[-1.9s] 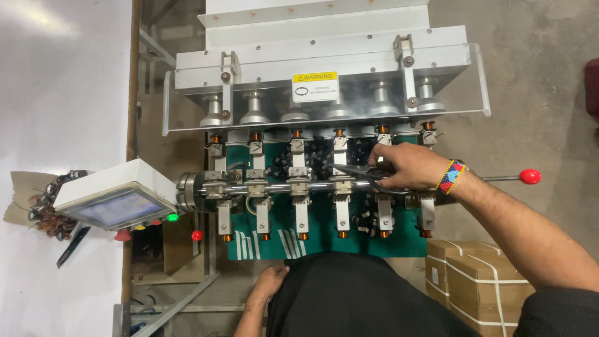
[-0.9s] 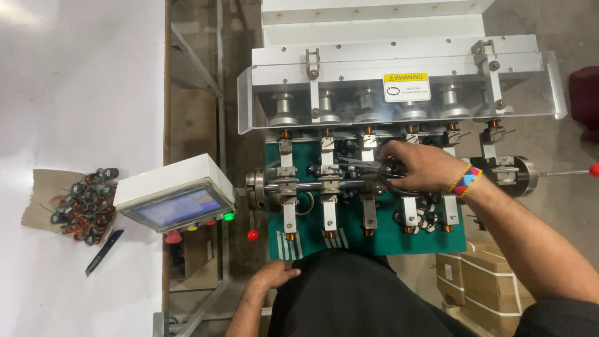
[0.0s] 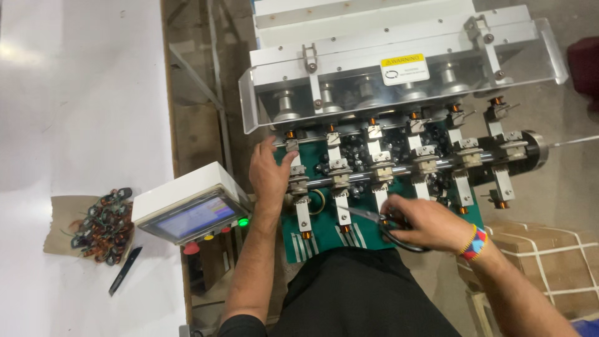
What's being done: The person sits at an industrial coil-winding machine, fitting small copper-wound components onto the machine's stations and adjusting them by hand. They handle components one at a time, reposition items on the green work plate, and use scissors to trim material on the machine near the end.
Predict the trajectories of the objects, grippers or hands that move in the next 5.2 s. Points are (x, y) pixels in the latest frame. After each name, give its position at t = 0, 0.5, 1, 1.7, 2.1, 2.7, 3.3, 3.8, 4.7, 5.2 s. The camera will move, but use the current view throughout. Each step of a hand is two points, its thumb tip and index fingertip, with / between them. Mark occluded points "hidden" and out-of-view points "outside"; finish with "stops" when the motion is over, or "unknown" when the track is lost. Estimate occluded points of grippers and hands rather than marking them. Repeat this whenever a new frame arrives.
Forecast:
black-handled scissors: (386, 222) (403, 227) hidden hidden hidden hidden hidden hidden hidden hidden
copper coil on black bobbin: (503, 204) (503, 204) (503, 204) (503, 204) (503, 204) (503, 204) (472, 220) (399, 242) (348, 254) (345, 255)
left hand: (294, 151)/(277, 140) (281, 155)/(280, 156) (350, 140)/(337, 141) (426, 120)/(417, 108) (419, 120)/(415, 120) (448, 208)/(441, 204) (448, 236)/(447, 219) (379, 246)/(381, 229) (338, 259)/(330, 246) (343, 264)/(334, 249)
right hand: (395, 233)/(386, 210) (403, 237)/(409, 215) (389, 202)/(389, 182) (443, 246)/(437, 241) (446, 254)/(439, 248) (454, 213)/(447, 206) (446, 214)/(437, 230) (396, 253)/(387, 264) (363, 229)/(361, 215) (358, 269)/(355, 260)

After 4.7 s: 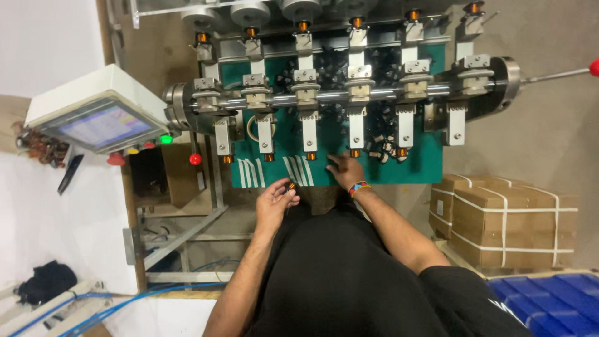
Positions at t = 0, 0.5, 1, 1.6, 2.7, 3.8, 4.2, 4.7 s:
copper coil on black bobbin: (291, 187) (285, 187) (289, 186) (293, 183) (377, 149) hidden hidden hidden
copper coil on black bobbin: (402, 153) (402, 153) (402, 153) (402, 153) (405, 151) (288, 202) (318, 200) (289, 180)
white tape strip: (308, 172) (308, 172) (305, 197) (301, 181) hidden hidden hidden hidden
left hand: (291, 192)/(287, 179) (293, 197)/(287, 182) (297, 190)/(300, 176) (294, 196)/(297, 176) (323, 199)/(321, 189) (296, 199)/(304, 185) (314, 198)/(320, 182) (297, 185)/(293, 172)
right hand: (322, 165)/(324, 151) (303, 203)/(301, 194) (306, 202)/(309, 201) (311, 181)/(312, 174) (402, 145)/(387, 150) (313, 186)/(312, 191) (328, 185)/(328, 187) (306, 193)/(306, 189)

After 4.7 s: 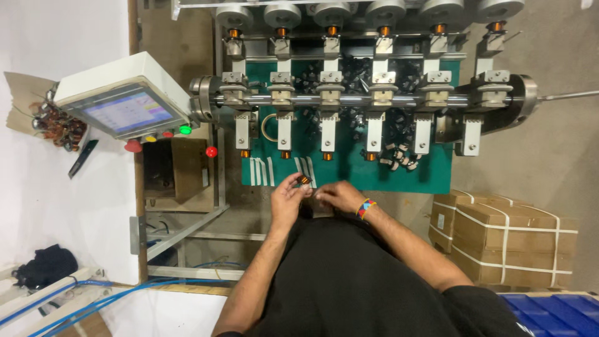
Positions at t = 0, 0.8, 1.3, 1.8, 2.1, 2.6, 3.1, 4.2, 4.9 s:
copper coil on black bobbin: (303, 180) (305, 187) (327, 195) (342, 190) (347, 190) hidden hidden hidden hidden
copper coil on black bobbin: (371, 156) (371, 156) (371, 156) (371, 156) (371, 156) (373, 158) (303, 204) (346, 178) (340, 183)
white tape strip: (311, 171) (310, 205) (321, 192) (340, 189) (342, 190) hidden hidden hidden hidden
left hand: (306, 187)/(302, 174) (305, 196)/(311, 174) (317, 189)/(326, 185) (336, 196)/(332, 166) (340, 191)/(328, 176) (321, 200)/(319, 190) (306, 206)/(317, 196) (335, 183)/(332, 167) (330, 187)/(330, 171)
right hand: (315, 195)/(315, 191) (312, 189)/(315, 176) (336, 193)/(338, 189) (344, 183)/(343, 180) (349, 190)/(349, 183) (376, 151)/(361, 153) (329, 191)/(321, 211) (355, 198)/(350, 199) (344, 186)/(343, 185)

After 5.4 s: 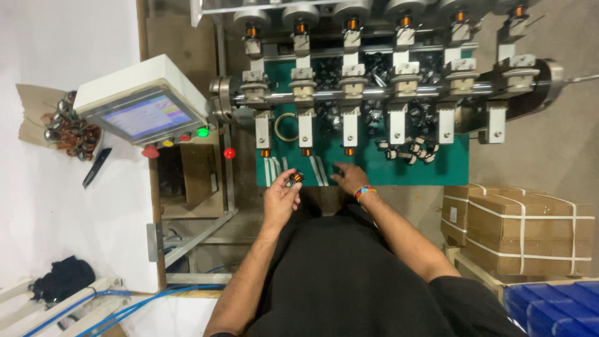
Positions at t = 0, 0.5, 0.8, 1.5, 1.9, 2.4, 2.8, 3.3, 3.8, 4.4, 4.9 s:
copper coil on black bobbin: (297, 178) (298, 182) (341, 179) (360, 177) (360, 183) hidden hidden hidden hidden hidden hidden
copper coil on black bobbin: (350, 151) (350, 151) (350, 151) (350, 151) (350, 151) (346, 151) (335, 201) (328, 167) (353, 172) (314, 178) (293, 180)
white tape strip: (321, 170) (305, 202) (341, 199) (358, 174) hidden hidden hidden hidden hidden hidden hidden
left hand: (300, 185)/(295, 170) (302, 188)/(302, 171) (336, 189)/(342, 171) (355, 187)/(354, 169) (356, 186)/(346, 172) (332, 192)/(329, 183) (332, 200)/(339, 190) (325, 176)/(326, 158) (345, 181)/(347, 168) (313, 187)/(307, 174) (295, 188)/(292, 173)
right hand: (326, 173)/(330, 159) (311, 200)/(312, 191) (342, 185)/(346, 174) (370, 173)/(371, 163) (366, 193)/(362, 181) (353, 157)/(345, 151) (345, 187)/(338, 204) (343, 177)/(329, 176) (358, 190)/(354, 196) (325, 194)/(323, 185) (309, 166)/(312, 161)

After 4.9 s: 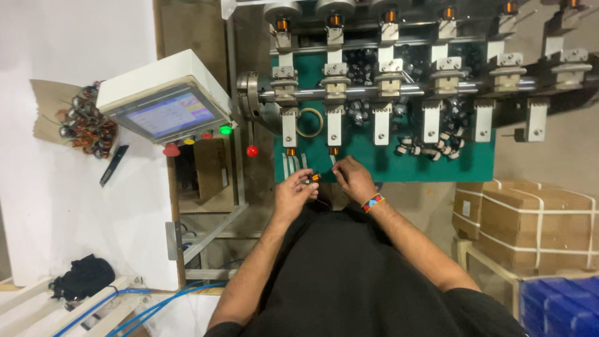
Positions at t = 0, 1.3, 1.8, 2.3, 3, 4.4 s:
copper coil on black bobbin: (314, 177) (367, 168) (382, 177) (379, 178) (400, 151) hidden
copper coil on black bobbin: (334, 150) (334, 150) (334, 150) (334, 150) (334, 150) (392, 174)
white tape strip: (333, 163) (375, 180) (380, 179) (381, 178) hidden hidden
left hand: (314, 184)/(310, 168) (364, 175)/(366, 159) (363, 177)/(370, 168) (377, 184)/(370, 159) (327, 138)/(325, 134) (371, 179)/(375, 160)
right hand: (329, 162)/(332, 157) (391, 175)/(385, 175) (390, 173)/(390, 169) (382, 172)/(381, 168) (390, 156)/(392, 148) (393, 169)/(399, 187)

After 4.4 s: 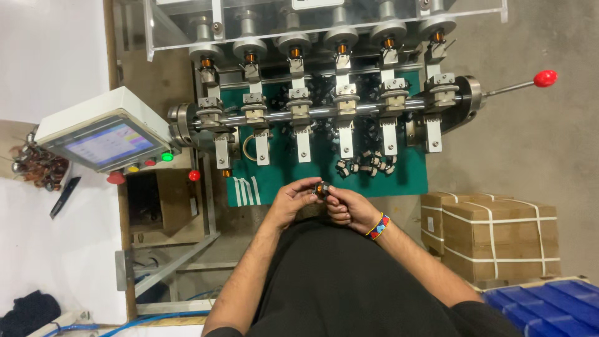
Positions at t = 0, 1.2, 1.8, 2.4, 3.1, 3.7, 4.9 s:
copper coil on black bobbin: (321, 189) (263, 201) (224, 202) (240, 199) (240, 197) (298, 185) (279, 199)
white tape strip: (256, 190) (256, 190) (256, 190) (256, 190) (260, 220) (304, 192) (286, 197)
left hand: (314, 197)/(318, 179) (270, 209)/(269, 197) (233, 208)/(236, 200) (246, 202)/(249, 195) (255, 208)/(247, 185) (301, 192)/(301, 177) (282, 204)/(279, 179)
right hand: (332, 186)/(338, 203) (264, 220)/(267, 227) (246, 202)/(239, 183) (255, 204)/(252, 185) (262, 211)/(261, 202) (318, 209)/(316, 213) (291, 208)/(291, 195)

